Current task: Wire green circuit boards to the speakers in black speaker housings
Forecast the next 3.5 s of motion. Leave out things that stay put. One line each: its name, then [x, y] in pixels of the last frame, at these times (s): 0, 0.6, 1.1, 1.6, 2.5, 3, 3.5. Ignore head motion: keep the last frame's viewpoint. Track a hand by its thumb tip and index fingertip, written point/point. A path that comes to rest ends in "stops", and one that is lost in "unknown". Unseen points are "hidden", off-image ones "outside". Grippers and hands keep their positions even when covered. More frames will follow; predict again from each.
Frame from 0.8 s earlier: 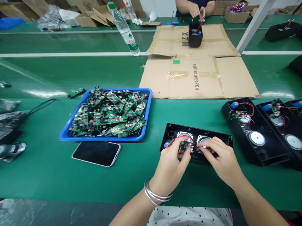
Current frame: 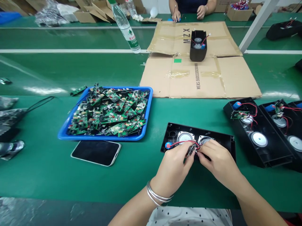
black speaker housing: [198, 142] [198, 142] [198, 142] [198, 142] [200, 143] [235, 151] outside
green circuit board: [191, 151] [192, 149] [195, 150] [191, 151] [191, 156] [248, 181] outside
left hand: [192, 152]/[197, 148] [194, 152]/[198, 150] [195, 156]/[198, 151] [193, 154]/[199, 152] [189, 144]/[181, 156] [252, 196]/[220, 175] [197, 90]/[194, 93]
right hand: [200, 151]/[198, 157] [199, 154]/[199, 161] [199, 155]/[200, 162] [196, 154]/[194, 150] [202, 160]/[197, 140] [247, 174]/[260, 159] outside

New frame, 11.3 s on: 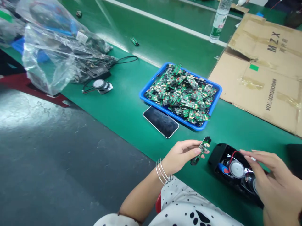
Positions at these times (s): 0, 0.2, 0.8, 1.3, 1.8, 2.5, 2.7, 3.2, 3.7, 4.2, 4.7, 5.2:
green circuit board: [201, 151] [213, 152] [221, 162] [230, 166] [247, 173] [246, 171] [243, 173] [236, 167] [246, 189] [252, 168] [252, 168] [248, 169]
left hand: [202, 150]/[206, 146] [214, 147]/[221, 151] [221, 166]/[226, 168] [228, 168]/[232, 169] [240, 174]/[245, 172] [259, 199]/[255, 162] [255, 197]/[251, 166] [242, 180]/[243, 164] [251, 194]/[244, 181] [254, 173]/[254, 164] [249, 171]/[256, 165] [249, 171]/[256, 166]
right hand: [248, 160]/[246, 158] [243, 163]/[240, 163] [235, 170]/[234, 173] [240, 171]/[241, 173] [251, 173]/[250, 177] [254, 172]/[251, 174] [256, 174]/[252, 176] [260, 176]/[257, 170] [280, 179]/[281, 171] [268, 179]/[263, 176] [255, 174]/[249, 177] [254, 174]/[248, 177]

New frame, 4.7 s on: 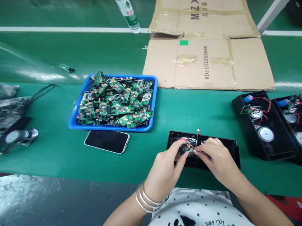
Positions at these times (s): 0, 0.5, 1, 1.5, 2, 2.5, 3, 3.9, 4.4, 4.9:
green circuit board: [187, 149] [190, 150] [190, 154] [189, 158] [184, 150] [182, 145] [183, 145] [187, 151] [188, 153] [190, 154]
left hand: [186, 153]/[190, 144] [187, 153]/[191, 144] [187, 156]/[194, 149] [184, 160]/[196, 157] [185, 153]/[189, 145] [184, 151]/[185, 140] [185, 151]/[186, 138] [188, 157]/[192, 145] [190, 154]/[193, 145] [189, 157]/[197, 149]
right hand: [197, 151]/[195, 155] [197, 151]/[196, 156] [195, 151]/[195, 155] [194, 154]/[191, 154] [195, 147]/[193, 135] [203, 159]/[197, 158] [206, 160]/[194, 159] [199, 159]/[196, 162] [200, 162]/[196, 166] [199, 163]/[196, 170]

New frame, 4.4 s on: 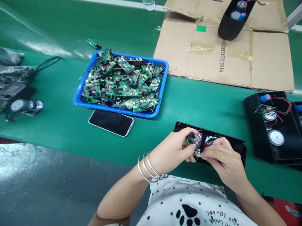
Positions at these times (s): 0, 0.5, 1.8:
green circuit board: [193, 145] [196, 146] [193, 153]
left hand: [196, 146]/[200, 137] [196, 149]/[204, 142] [191, 137]/[184, 153]
right hand: [205, 155]/[201, 159] [204, 156]/[201, 162] [202, 161]/[200, 138]

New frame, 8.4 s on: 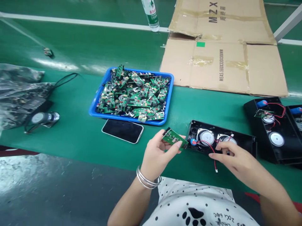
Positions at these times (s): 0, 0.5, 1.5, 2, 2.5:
green circuit board: [175, 139] [176, 135] [175, 139] [180, 133] [186, 135]
left hand: [182, 141]/[178, 141] [179, 137]/[178, 128] [181, 144]/[182, 133] [183, 139]/[180, 130] [186, 140]/[190, 128]
right hand: [224, 157]/[210, 156] [225, 141]/[224, 136] [202, 141]/[201, 146] [202, 140]/[202, 145] [195, 136]/[195, 145]

